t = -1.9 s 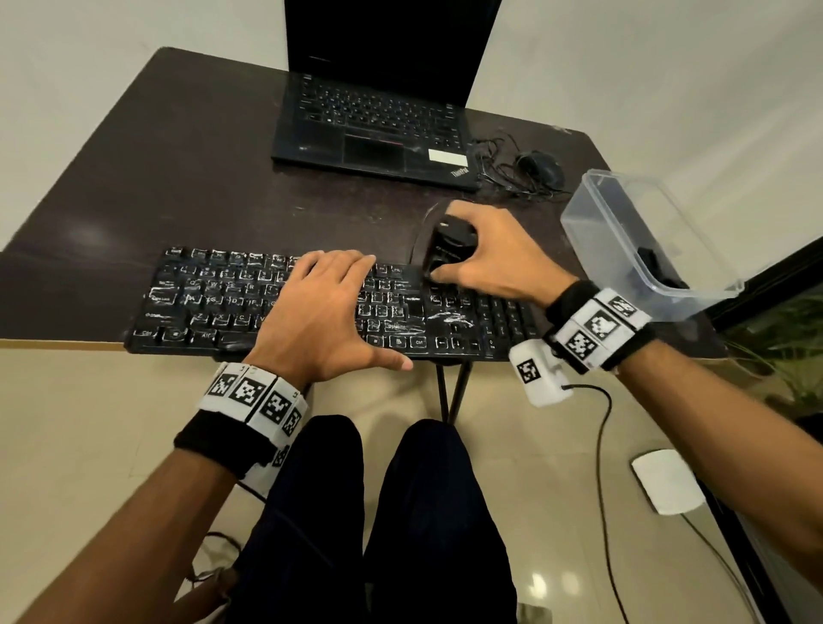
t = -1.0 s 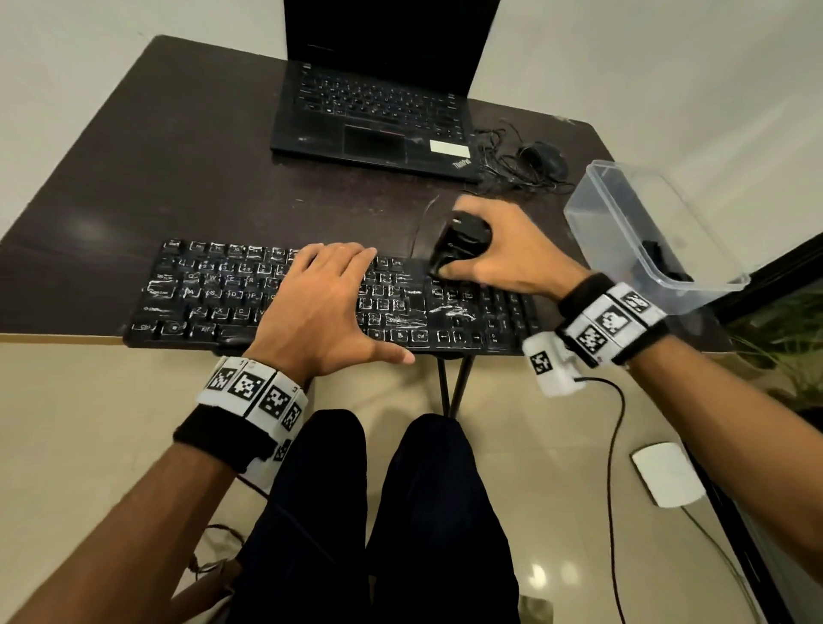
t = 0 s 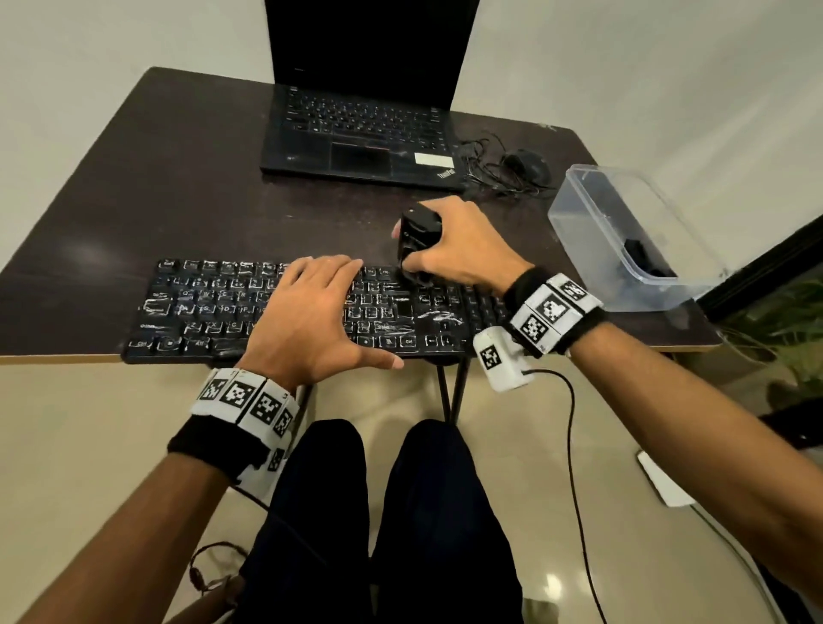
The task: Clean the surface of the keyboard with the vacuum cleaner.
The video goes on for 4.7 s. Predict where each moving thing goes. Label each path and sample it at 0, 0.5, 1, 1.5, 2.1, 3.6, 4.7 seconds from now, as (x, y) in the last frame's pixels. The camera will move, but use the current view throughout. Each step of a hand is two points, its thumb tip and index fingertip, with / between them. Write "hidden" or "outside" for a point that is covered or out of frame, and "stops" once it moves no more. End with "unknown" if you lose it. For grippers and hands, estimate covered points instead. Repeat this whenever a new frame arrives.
small black handheld vacuum cleaner: (418, 237) (442, 230) (398, 230) (434, 231) (481, 234) (493, 240) (505, 238)
black wired keyboard: (324, 311) (326, 312) (319, 312) (322, 310) (326, 310) (343, 312) (340, 311)
right hand: (411, 266)/(405, 241) (427, 261)/(431, 240) (385, 255)/(395, 232) (421, 254)/(426, 238) (466, 264)/(471, 244) (481, 268)/(474, 248) (489, 263)/(484, 244)

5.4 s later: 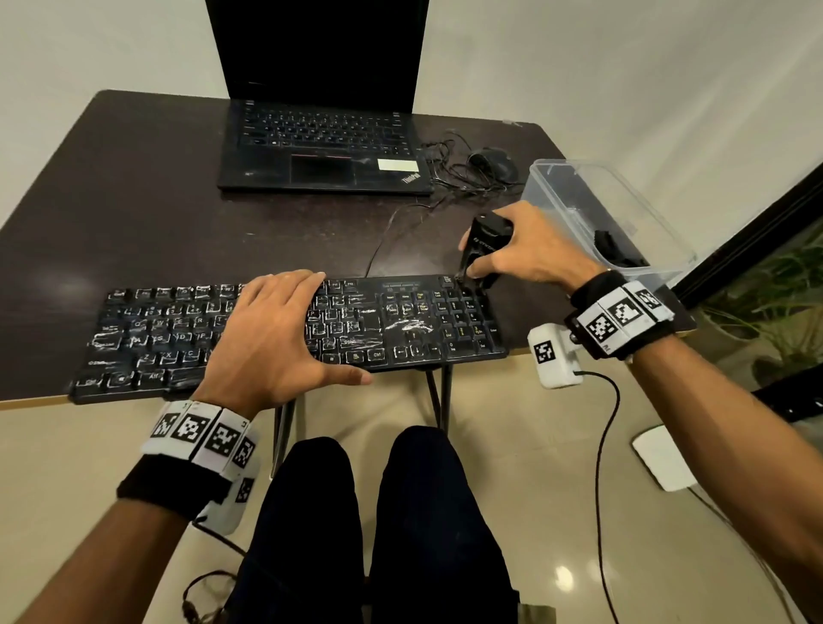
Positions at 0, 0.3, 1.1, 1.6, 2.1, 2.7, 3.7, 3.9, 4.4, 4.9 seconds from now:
small black handheld vacuum cleaner: (486, 243) (491, 247) (465, 250) (454, 254) (468, 274) (464, 300) (518, 300) (527, 302) (463, 298) (474, 315)
right hand: (472, 272)/(466, 253) (475, 273)/(470, 253) (450, 281)/(443, 260) (444, 288)/(436, 267) (453, 308)/(446, 286) (455, 332)/(442, 312) (497, 328)/(494, 307) (504, 327)/(503, 308) (448, 332)/(437, 310) (452, 348)/(444, 322)

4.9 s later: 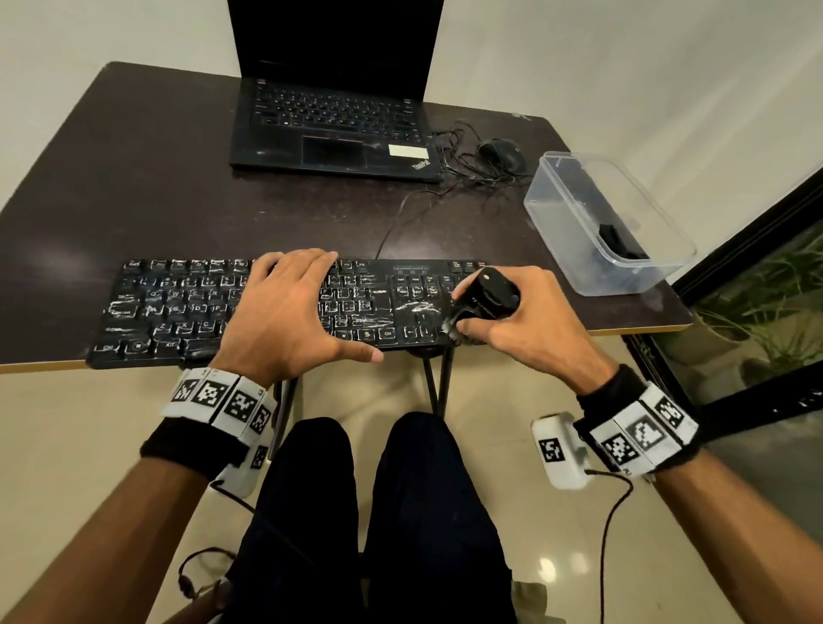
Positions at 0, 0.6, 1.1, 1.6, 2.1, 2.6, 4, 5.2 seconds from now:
small black handheld vacuum cleaner: (485, 297) (474, 323) (454, 292) (443, 278) (430, 298) (439, 298) (438, 276) (447, 259)
right hand: (462, 329)/(455, 304) (449, 338)/(447, 313) (438, 321)/(427, 299) (430, 312)/(417, 291) (421, 329)/(408, 310) (425, 329)/(413, 308) (421, 306)/(415, 284) (431, 288)/(431, 267)

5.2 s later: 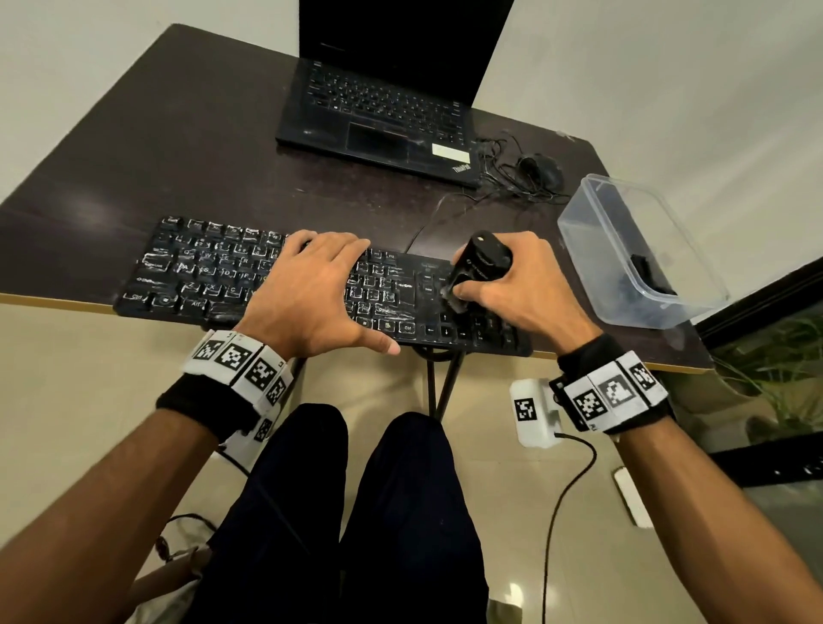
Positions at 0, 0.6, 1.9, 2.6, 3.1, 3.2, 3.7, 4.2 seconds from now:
small black handheld vacuum cleaner: (478, 264) (488, 257) (440, 245) (447, 259) (473, 257) (485, 261) (459, 236) (457, 226)
right hand: (458, 290)/(461, 270) (464, 279)/(468, 261) (425, 269)/(427, 256) (430, 288)/(426, 268) (455, 279)/(463, 266) (463, 286)/(467, 270) (440, 260)/(441, 243) (434, 251)/(437, 233)

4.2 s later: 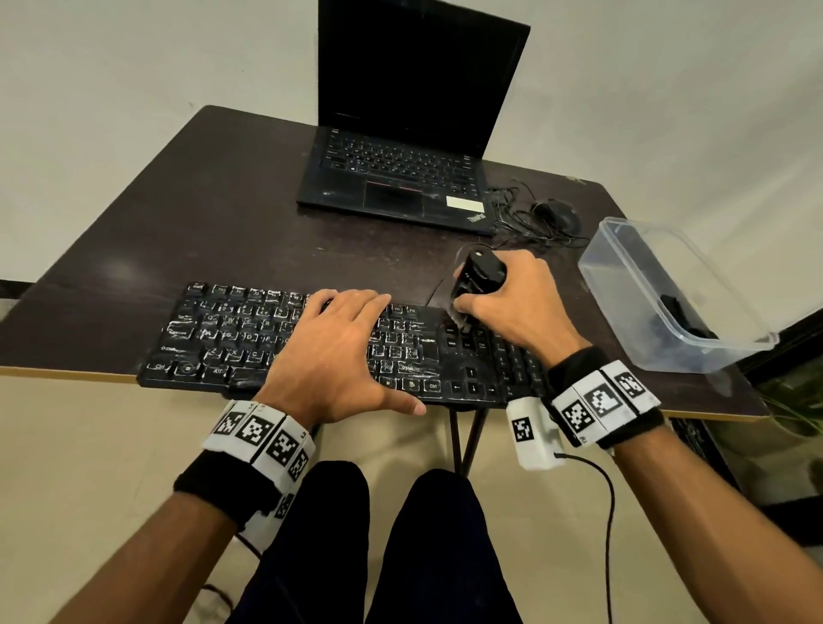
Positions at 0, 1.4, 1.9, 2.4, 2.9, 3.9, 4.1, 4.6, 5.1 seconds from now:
small black handheld vacuum cleaner: (478, 278) (500, 372) (526, 360) (503, 350) (495, 351) (489, 334) (480, 334) (474, 328) (488, 347)
black wired keyboard: (354, 347) (357, 348) (398, 351) stops
left hand: (428, 408)/(387, 295) (431, 407)/(392, 289) (465, 408)/(421, 292) (429, 410)/(376, 302) stops
right hand: (456, 304)/(458, 286) (476, 398)/(470, 372) (499, 386)/(497, 363) (476, 376)/(475, 354) (471, 378)/(469, 358) (464, 361)/(467, 342) (457, 367)/(457, 344) (452, 361)/(447, 337) (469, 383)/(461, 360)

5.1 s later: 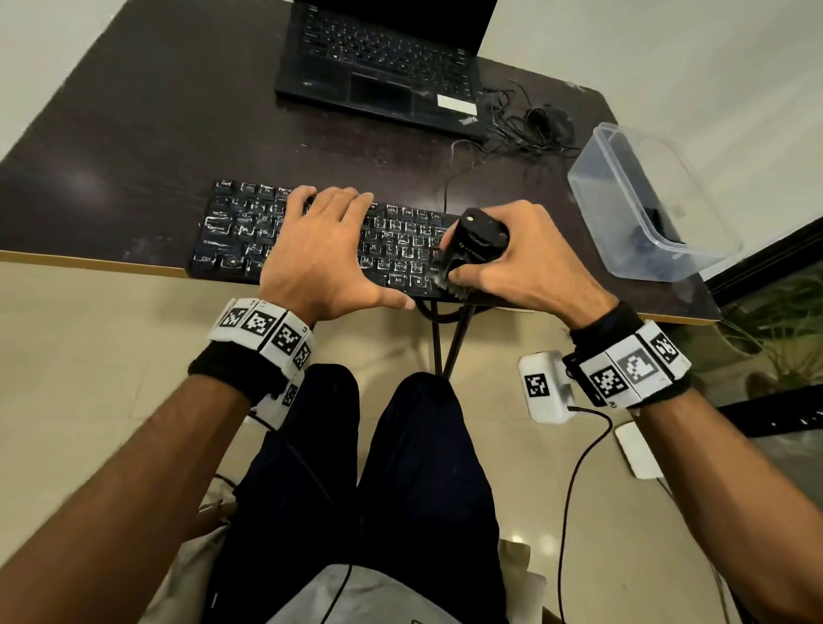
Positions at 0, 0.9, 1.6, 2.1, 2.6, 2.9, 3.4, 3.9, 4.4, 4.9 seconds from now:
small black handheld vacuum cleaner: (475, 242) (492, 215) (468, 214) (463, 211) (469, 197) (469, 196) (455, 214) (469, 186) (468, 201) (448, 178)
right hand: (456, 276)/(448, 255) (469, 241)/(472, 221) (450, 247)/(447, 226) (446, 244)/(439, 221) (454, 221)/(453, 202) (452, 226)/(452, 204) (439, 242)/(431, 219) (455, 215)/(460, 198) (451, 232)/(449, 210) (435, 204)/(437, 187)

